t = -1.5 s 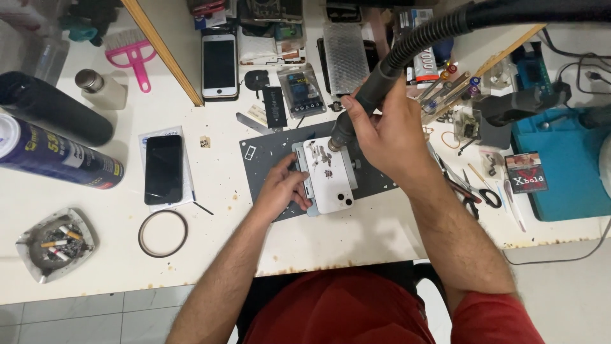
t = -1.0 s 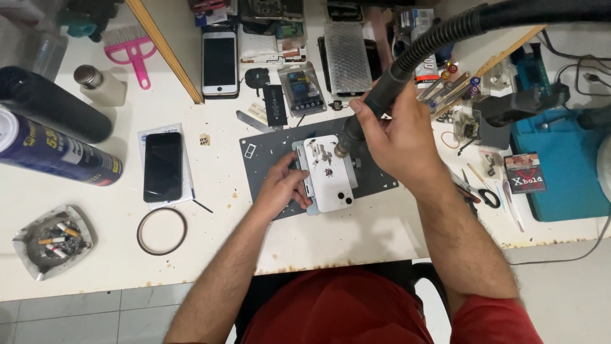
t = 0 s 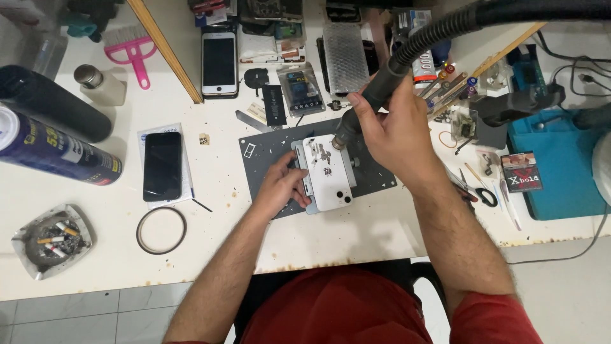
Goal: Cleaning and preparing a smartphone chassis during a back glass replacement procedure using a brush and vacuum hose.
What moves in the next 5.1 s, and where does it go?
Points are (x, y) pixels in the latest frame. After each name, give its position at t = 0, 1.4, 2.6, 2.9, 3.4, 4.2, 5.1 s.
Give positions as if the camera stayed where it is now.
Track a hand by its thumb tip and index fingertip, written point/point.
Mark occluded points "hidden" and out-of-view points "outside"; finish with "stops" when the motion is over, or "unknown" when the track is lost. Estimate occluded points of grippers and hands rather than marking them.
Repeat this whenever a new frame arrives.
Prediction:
black hot air gun with hose: (370, 100) hidden (527, 99) stops
thin metal scraper knife: hidden (425, 190) (414, 173) (382, 157) (349, 156) (341, 156) (340, 155)
left hand: (306, 173)/(305, 158) (305, 174)/(299, 157) (307, 165)/(306, 158) (306, 169)/(303, 161) (315, 173)/(309, 166) stops

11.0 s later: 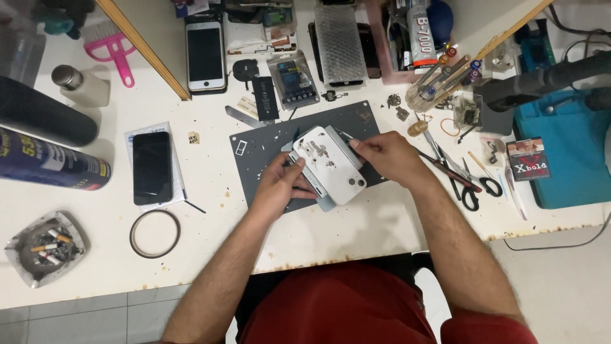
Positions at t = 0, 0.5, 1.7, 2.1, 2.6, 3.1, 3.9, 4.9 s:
thin metal scraper knife: (351, 140) (342, 120) (325, 156) (324, 156) (325, 156) (323, 157) (326, 156) (313, 158)
left hand: (299, 162)/(303, 160) (313, 178)/(309, 177) (323, 180)/(325, 183) stops
right hand: (356, 143)/(360, 149) (345, 122)/(345, 124) (349, 166)/(337, 159) (348, 173)/(335, 162) (348, 164)/(337, 156) (344, 166)/(336, 161) (344, 164)/(337, 157) (329, 169)/(319, 159)

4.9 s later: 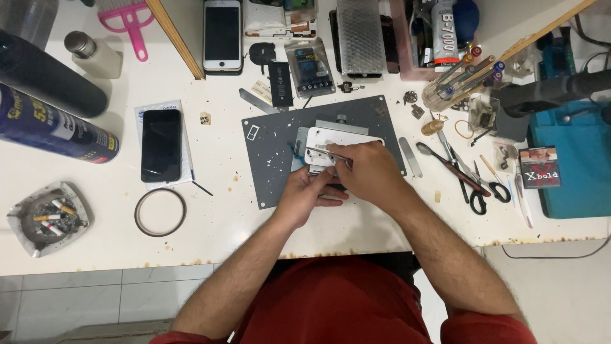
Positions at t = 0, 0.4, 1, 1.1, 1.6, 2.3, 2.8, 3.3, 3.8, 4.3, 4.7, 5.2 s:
thin metal scraper knife: (327, 148) (343, 140) (340, 144) (339, 145) (336, 143) (336, 142) (339, 142) (335, 143) stops
right hand: (343, 161)/(333, 149) (350, 149)/(347, 134) (360, 153)/(352, 148) (360, 161)/(351, 150) (359, 148)/(349, 142) (359, 156)/(348, 151) (362, 150)/(354, 146) (353, 164)/(344, 151) (359, 153)/(347, 145) stops

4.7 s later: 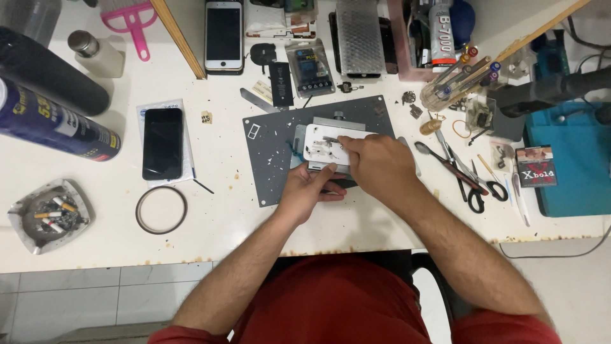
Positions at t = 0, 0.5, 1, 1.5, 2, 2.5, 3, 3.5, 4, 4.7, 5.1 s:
right hand: (356, 147)/(348, 141) (356, 148)/(346, 143) (356, 153)/(345, 144) (354, 148)/(344, 141) (361, 153)/(354, 143) (354, 161)/(345, 150) (358, 152)/(349, 145) (355, 153)/(346, 147) (356, 144)/(347, 138) (353, 151)/(345, 145) (356, 150)/(344, 143)

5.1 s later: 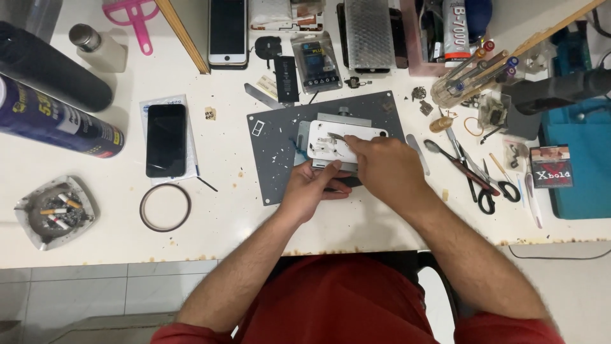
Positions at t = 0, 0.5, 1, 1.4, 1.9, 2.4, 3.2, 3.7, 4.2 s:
thin metal scraper knife: (341, 138) (341, 138) (338, 136) (359, 139) (344, 149) (340, 146) stops
left hand: (341, 161)/(340, 168) (341, 161)/(341, 167) (341, 161)/(341, 168) (334, 160)/(344, 166) (342, 164)/(353, 172) (342, 167)/(352, 175) (341, 164)/(352, 171) stops
right hand: (364, 149)/(352, 142) (361, 151)/(351, 143) (363, 158)/(349, 142) (370, 150)/(366, 136) (364, 163)/(357, 156) (358, 170)/(350, 154) (359, 162)/(350, 153) (360, 160)/(352, 153) (363, 160)/(351, 147)

